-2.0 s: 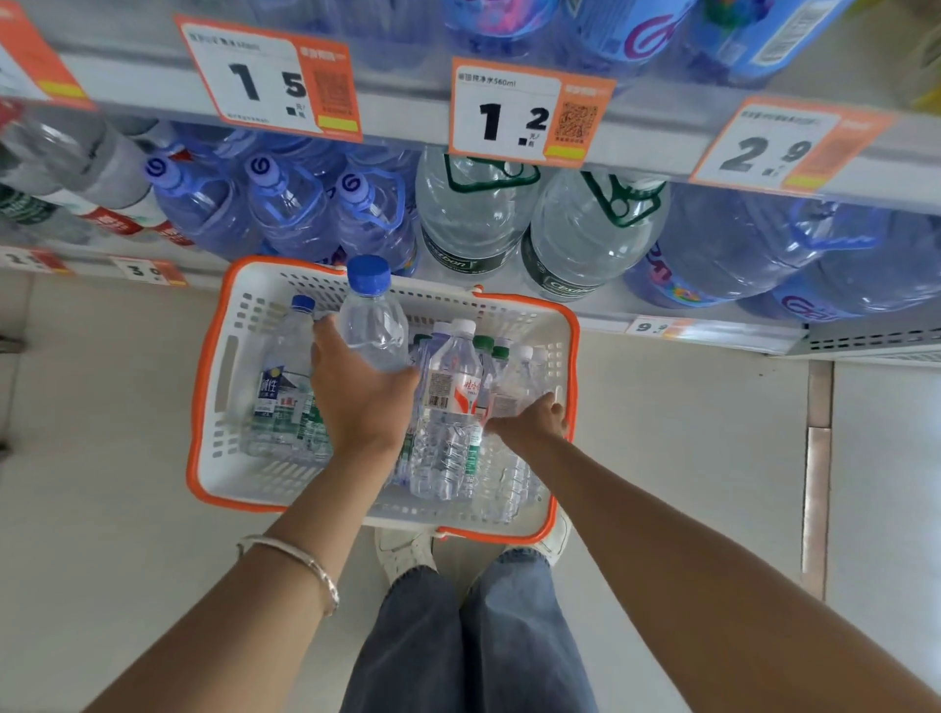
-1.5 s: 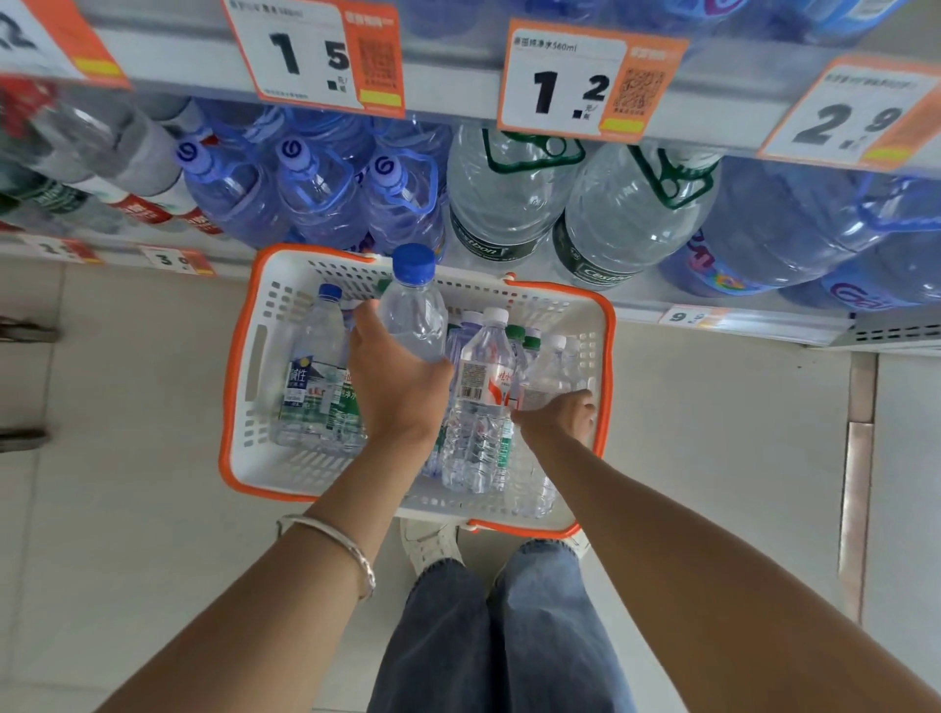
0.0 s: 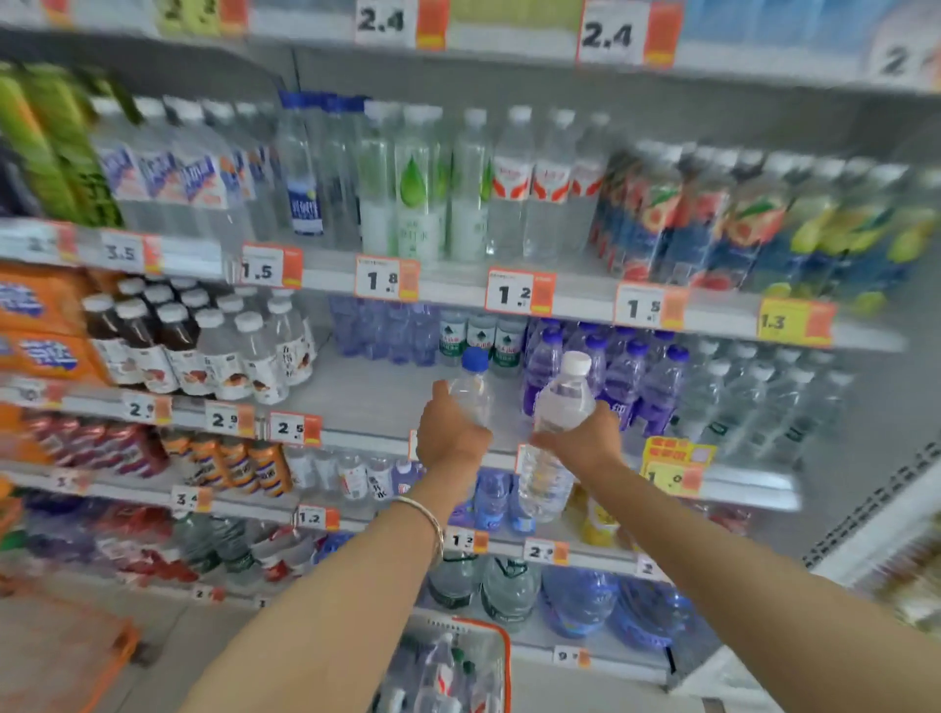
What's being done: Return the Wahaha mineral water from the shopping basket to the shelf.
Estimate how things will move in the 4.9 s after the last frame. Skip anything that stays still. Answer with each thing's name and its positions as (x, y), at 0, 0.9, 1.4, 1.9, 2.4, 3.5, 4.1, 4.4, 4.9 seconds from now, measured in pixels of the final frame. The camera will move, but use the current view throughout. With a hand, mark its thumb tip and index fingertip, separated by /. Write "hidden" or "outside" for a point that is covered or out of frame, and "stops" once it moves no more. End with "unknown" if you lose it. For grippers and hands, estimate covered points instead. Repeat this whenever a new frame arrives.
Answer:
clear water bottle with blue cap: (466, 419) (465, 212) (472, 201) (467, 209) (467, 210) (272, 185) (227, 150) (236, 152) (247, 158)
Wahaha water bottle, white cap and red label: (556, 437) (593, 186) (590, 195) stops
left hand: (483, 434)/(459, 393) (491, 240)/(457, 178) (502, 214)/(456, 156) (492, 222)/(450, 168) (494, 222)/(450, 168) (309, 189)/(229, 142) (260, 161)/(224, 119) (262, 164)/(232, 96) (274, 157)/(245, 107)
right hand: (529, 439)/(579, 415) (558, 191)/(620, 152) (569, 200)/(632, 158) (582, 199)/(631, 158) (597, 188)/(637, 162) (399, 215)/(397, 131) (323, 203)/(320, 132) (310, 199)/(306, 125) (319, 197)/(311, 127)

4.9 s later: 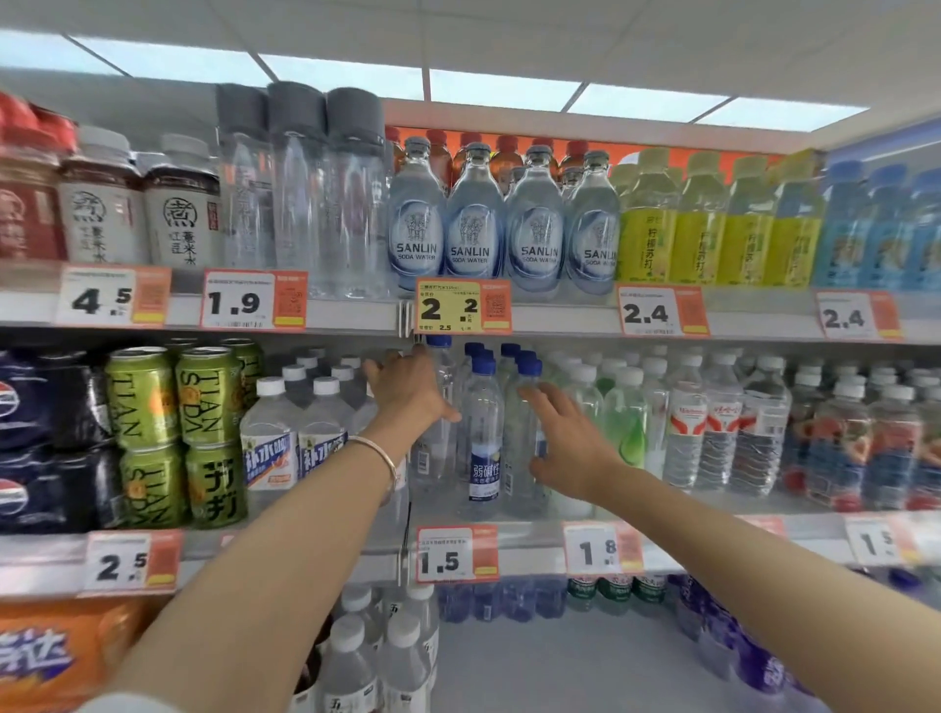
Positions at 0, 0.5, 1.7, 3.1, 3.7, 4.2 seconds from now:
left hand: (465, 418)/(423, 366) (457, 436)/(421, 396) (480, 524)/(468, 496) outside outside outside
right hand: (539, 463)/(522, 388) (533, 465)/(518, 392) (571, 575)/(548, 496) outside outside outside

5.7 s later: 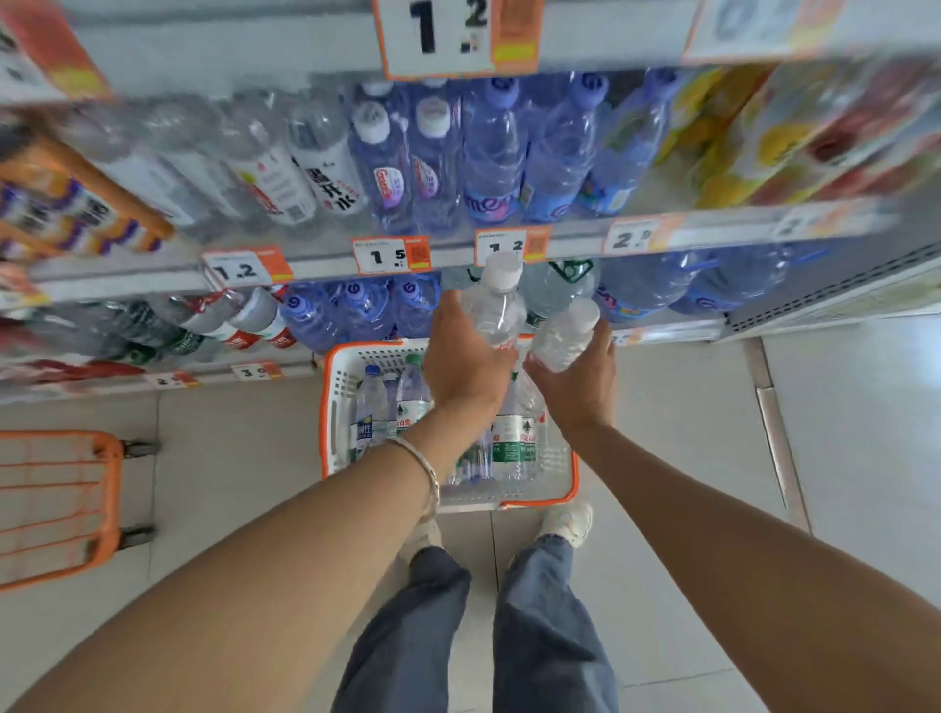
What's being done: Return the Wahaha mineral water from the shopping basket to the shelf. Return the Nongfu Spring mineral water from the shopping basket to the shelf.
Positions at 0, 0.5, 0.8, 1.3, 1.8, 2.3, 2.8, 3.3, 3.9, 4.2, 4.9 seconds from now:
Wahaha water bottle, white cap and red label: (490, 316) (647, 133) hidden hidden hidden hidden hidden hidden hidden hidden hidden
Wahaha water bottle, white cap and red label: (553, 353) (765, 229) hidden hidden hidden hidden hidden hidden hidden hidden hidden
left hand: (514, 344)/(470, 301) (679, 194)/(570, 76) unknown
right hand: (528, 362)/(580, 326) (711, 243)/(832, 130) unknown

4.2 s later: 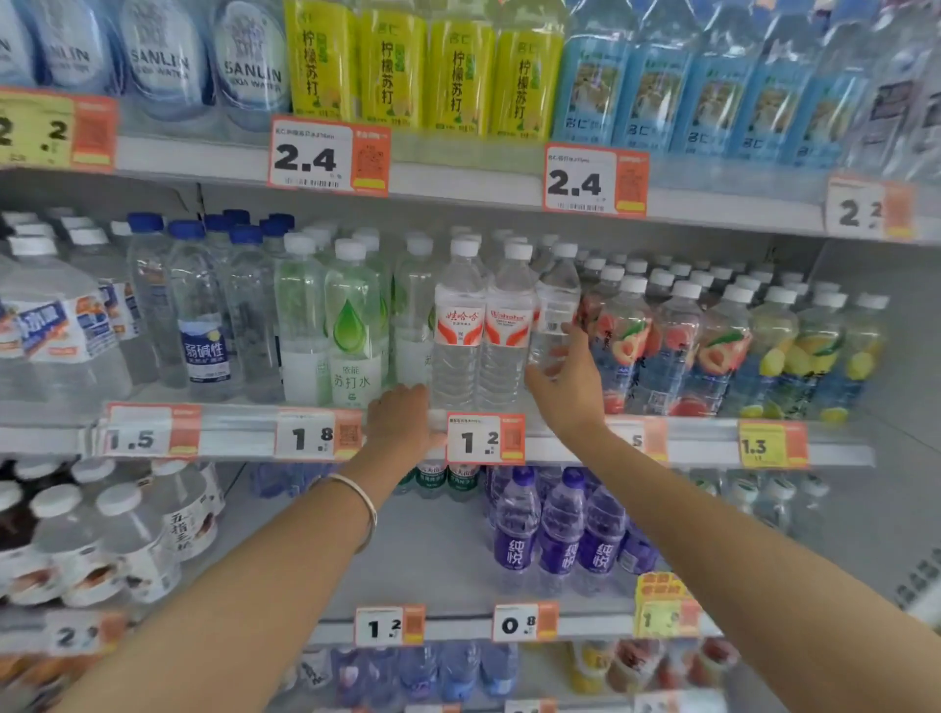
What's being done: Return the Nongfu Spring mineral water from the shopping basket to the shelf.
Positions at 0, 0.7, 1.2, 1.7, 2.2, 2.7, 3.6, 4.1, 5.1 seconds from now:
Nongfu Spring bottle, green cap and label: outside outside outside outside outside outside outside outside (360, 594)
left hand: (444, 435)/(424, 409) outside outside outside outside outside outside outside (384, 625)/(352, 560)
right hand: (527, 369)/(562, 326) outside outside outside outside outside outside outside outside/(500, 707)

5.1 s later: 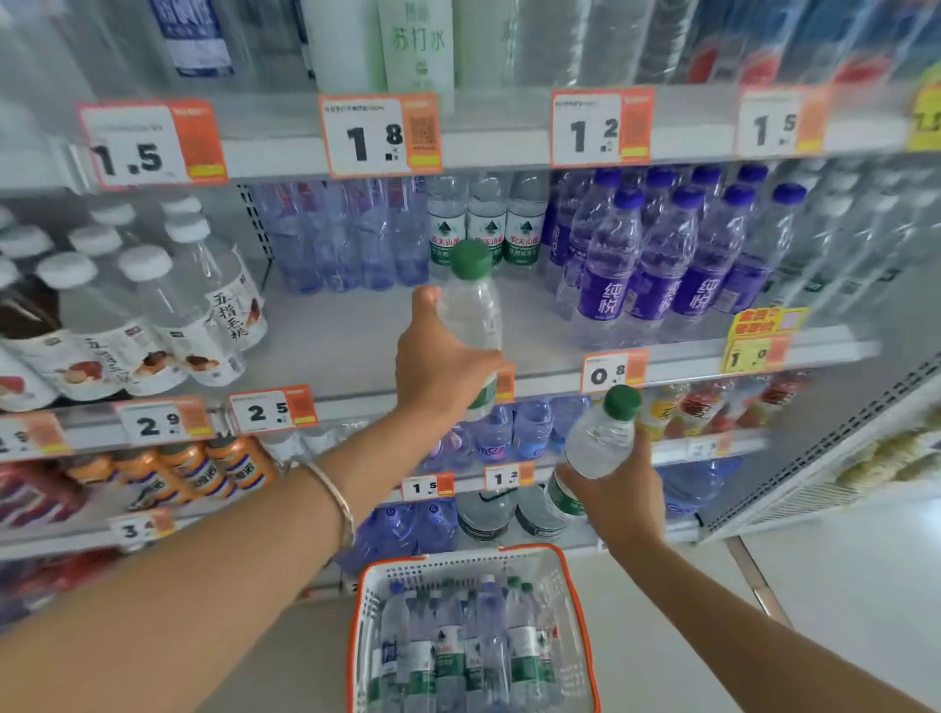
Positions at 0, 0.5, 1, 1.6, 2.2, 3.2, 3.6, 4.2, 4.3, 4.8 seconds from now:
Nongfu Spring bottle, green cap and label: (469, 329) (460, 251) (453, 247) (453, 239) (453, 233) stops
Nongfu Spring bottle, green cap and label: (591, 453) (551, 439) (553, 425) (554, 428) (543, 419) (544, 419) (555, 320) (505, 242) (505, 242) (499, 230)
left hand: (502, 355)/(450, 298) (482, 268)/(444, 224) (479, 260)/(434, 227) (473, 268)/(431, 245) (473, 265)/(435, 238) (462, 346)/(434, 333) (460, 360)/(434, 340) stops
right hand: (560, 466)/(618, 427) (523, 454)/(568, 419) (532, 432)/(573, 399) (534, 436)/(569, 403) (520, 428)/(559, 396) (522, 428)/(560, 392) (520, 344)/(570, 302) (483, 259)/(529, 228) (484, 269)/(531, 228) (489, 288)/(506, 275)

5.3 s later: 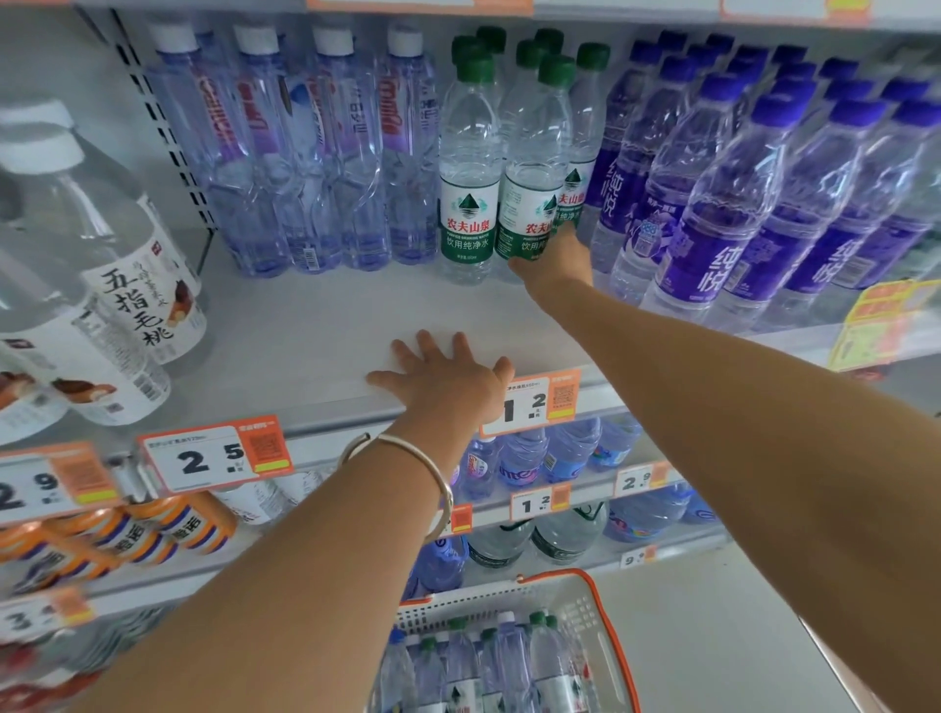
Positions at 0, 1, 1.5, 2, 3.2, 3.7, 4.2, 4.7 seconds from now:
Nongfu Spring bottle, green cap and label: (535, 172) hidden hidden hidden hidden hidden (502, 205) (502, 205)
Nongfu Spring bottle, green cap and label: (550, 670) (550, 670) (550, 670) (554, 668) (518, 631) (522, 620) (597, 569) (646, 408)
Nongfu Spring bottle, green cap and label: (569, 669) (569, 669) (569, 669) (569, 669) (566, 693) (583, 663) (659, 573) (801, 404)
left hand: (499, 357)/(453, 328) (517, 638)/(495, 646) (524, 699)/(508, 707) (582, 679)/(523, 663) (535, 668)/(502, 618) (532, 659)/(504, 601) (615, 611)/(577, 545) (695, 478)/(604, 360)
right hand: (515, 262)/(550, 237) (558, 643)/(552, 617) (577, 696)/(570, 678) (596, 681)/(589, 653) (556, 690)/(571, 651) (565, 677)/(604, 649) (635, 594)/(679, 548) (751, 424)/(798, 348)

